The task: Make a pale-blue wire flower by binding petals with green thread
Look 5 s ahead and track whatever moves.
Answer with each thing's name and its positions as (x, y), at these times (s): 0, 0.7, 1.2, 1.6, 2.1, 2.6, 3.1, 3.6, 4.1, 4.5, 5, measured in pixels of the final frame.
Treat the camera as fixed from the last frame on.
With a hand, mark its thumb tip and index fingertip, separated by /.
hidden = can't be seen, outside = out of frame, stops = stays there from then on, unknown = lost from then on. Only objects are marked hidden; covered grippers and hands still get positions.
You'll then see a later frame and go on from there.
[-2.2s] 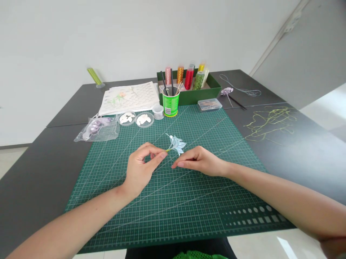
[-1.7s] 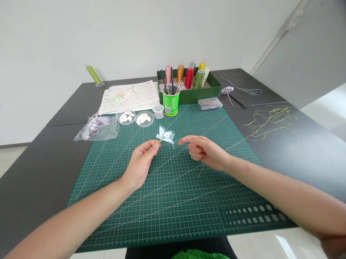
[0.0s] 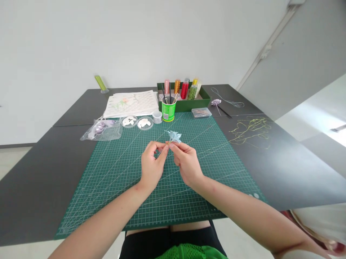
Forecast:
pale-blue wire flower: (174, 137) (178, 134) (179, 133) (179, 132) (176, 135) (169, 139) (167, 139) (184, 162) (187, 164) (183, 165) (184, 160)
left hand: (168, 145)/(168, 150) (177, 157)/(180, 156) (174, 150)/(175, 159) (171, 148)/(177, 156) (172, 152)/(176, 154) (165, 148)/(165, 152) (160, 146)/(161, 149) (175, 162)/(177, 166) (177, 164)/(178, 168) (174, 165)/(176, 169) (173, 163)/(174, 166)
right hand: (169, 143)/(167, 146) (176, 140)/(173, 142) (176, 139)/(174, 142) (176, 138)/(174, 140) (173, 141)/(171, 144) (168, 149)/(165, 150) (171, 149)/(169, 153) (178, 140)/(175, 139) (176, 139)/(174, 139) (176, 139)/(173, 138) (172, 144)/(170, 145)

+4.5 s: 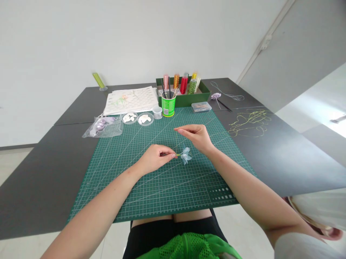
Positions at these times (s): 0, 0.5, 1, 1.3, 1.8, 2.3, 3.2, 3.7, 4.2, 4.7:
pale-blue wire flower: (185, 155) (185, 150) (158, 123) (155, 122) (171, 142) (186, 157) (177, 136) (164, 125) (156, 121) (162, 125)
left hand: (175, 155)/(177, 160) (175, 154)/(176, 157) (152, 131)/(154, 133) (149, 129)/(152, 130) (163, 144)/(164, 147) (176, 158)/(176, 160) (169, 145)/(168, 146) (157, 135)/(158, 132) (156, 131)/(156, 130) (160, 134)/(160, 133)
right hand: (177, 130)/(174, 130) (173, 136)/(172, 137) (169, 147)/(170, 148) (173, 147)/(173, 149) (179, 144)/(178, 144) (181, 132)/(177, 132) (175, 138)/(173, 140) (174, 146)/(172, 146) (185, 123)/(182, 128) (184, 127)/(180, 128)

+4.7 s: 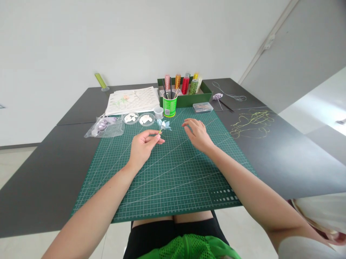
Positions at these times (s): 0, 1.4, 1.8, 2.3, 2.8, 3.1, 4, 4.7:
pale-blue wire flower: (163, 125) (176, 147) (182, 155) (182, 145) (167, 129) (164, 128) (176, 146) (183, 158)
left hand: (161, 134)/(161, 134) (170, 148)/(169, 151) (174, 156)/(171, 159) (173, 149)/(170, 150) (161, 137)/(160, 139) (157, 136)/(155, 139) (167, 148)/(165, 151) (172, 158)/(171, 160)
right hand: (185, 127)/(181, 128) (176, 142)/(174, 141) (177, 138)/(175, 139) (174, 140)/(175, 143) (171, 144)/(172, 145) (169, 146)/(169, 147) (176, 138)/(175, 141) (175, 139)/(175, 141)

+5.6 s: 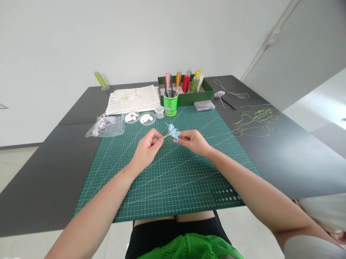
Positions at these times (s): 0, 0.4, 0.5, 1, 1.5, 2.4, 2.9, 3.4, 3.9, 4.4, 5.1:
pale-blue wire flower: (172, 132) (167, 128) (167, 128) (168, 132) (180, 150) (186, 156) (173, 133) (165, 128) (169, 136) (180, 154) (184, 159)
long green thread: (255, 121) (253, 121) (253, 121) (254, 120) (254, 120) (253, 121) (250, 123) (249, 123) stops
left hand: (163, 139)/(161, 143) (159, 135)/(158, 139) (159, 135)/(158, 139) (161, 139)/(160, 142) (171, 152)/(170, 154) (175, 158)/(172, 160) (164, 141)/(161, 144) (157, 135)/(157, 139) (161, 141)/(160, 144) (171, 155)/(168, 157) (175, 160)/(170, 161)
right hand: (173, 140)/(176, 145) (171, 145)/(170, 148) (170, 147)/(170, 149) (173, 144)/(173, 146) (176, 139)/(176, 143) (176, 138)/(176, 140) (171, 142)/(175, 147) (170, 148)/(170, 151) (172, 145)/(173, 149) (175, 140)/(175, 143) (174, 138)/(176, 141)

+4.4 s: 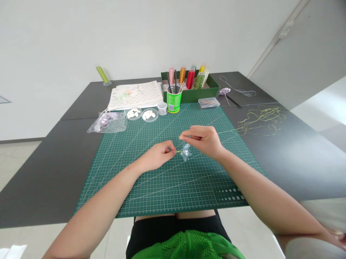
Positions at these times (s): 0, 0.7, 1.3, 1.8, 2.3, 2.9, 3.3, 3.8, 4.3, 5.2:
pale-blue wire flower: (185, 152) (189, 157) (176, 126) (167, 120) (152, 112) (148, 110) (166, 118) (168, 120) (168, 121) (185, 148)
long green thread: (261, 119) (261, 120) (262, 120) (263, 120) (268, 121) (267, 120) (267, 120) (264, 119) (265, 119) (268, 119)
left hand: (175, 153)/(173, 155) (180, 158)/(175, 159) (167, 135)/(164, 139) (159, 130)/(158, 131) (150, 123)/(149, 125) (147, 121)/(145, 124) (159, 129)/(160, 130) (162, 130)/(162, 131) (164, 130)/(163, 132) (176, 149)/(173, 152)
right hand: (181, 137)/(180, 141) (180, 135)/(180, 138) (176, 141)/(179, 144) (175, 146)/(176, 149) (188, 131)/(187, 136) (252, 114)/(250, 108) (188, 131)/(176, 130) (171, 143)/(166, 143) (177, 137)/(175, 136) (182, 136)/(180, 141)

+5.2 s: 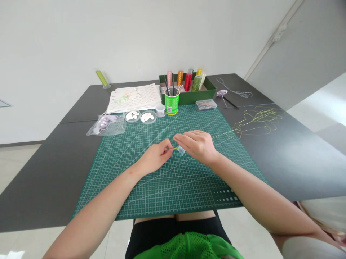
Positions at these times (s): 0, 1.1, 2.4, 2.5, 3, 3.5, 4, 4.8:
pale-blue wire flower: (181, 150) (182, 143) (165, 126) (165, 126) (170, 131) (177, 139) (187, 154) (188, 155)
left hand: (172, 151)/(170, 154) (171, 148)/(167, 151) (158, 133)/(156, 137) (158, 133)/(157, 137) (163, 137)/(161, 141) (169, 144)/(167, 147) (175, 157)/(173, 158) (176, 158)/(173, 159)
right hand: (178, 138)/(176, 143) (175, 139)/(176, 143) (173, 145)/(171, 148) (173, 145)/(171, 148) (175, 140)/(175, 144) (178, 137)/(177, 141) (179, 136)/(177, 140) (179, 136)/(179, 138)

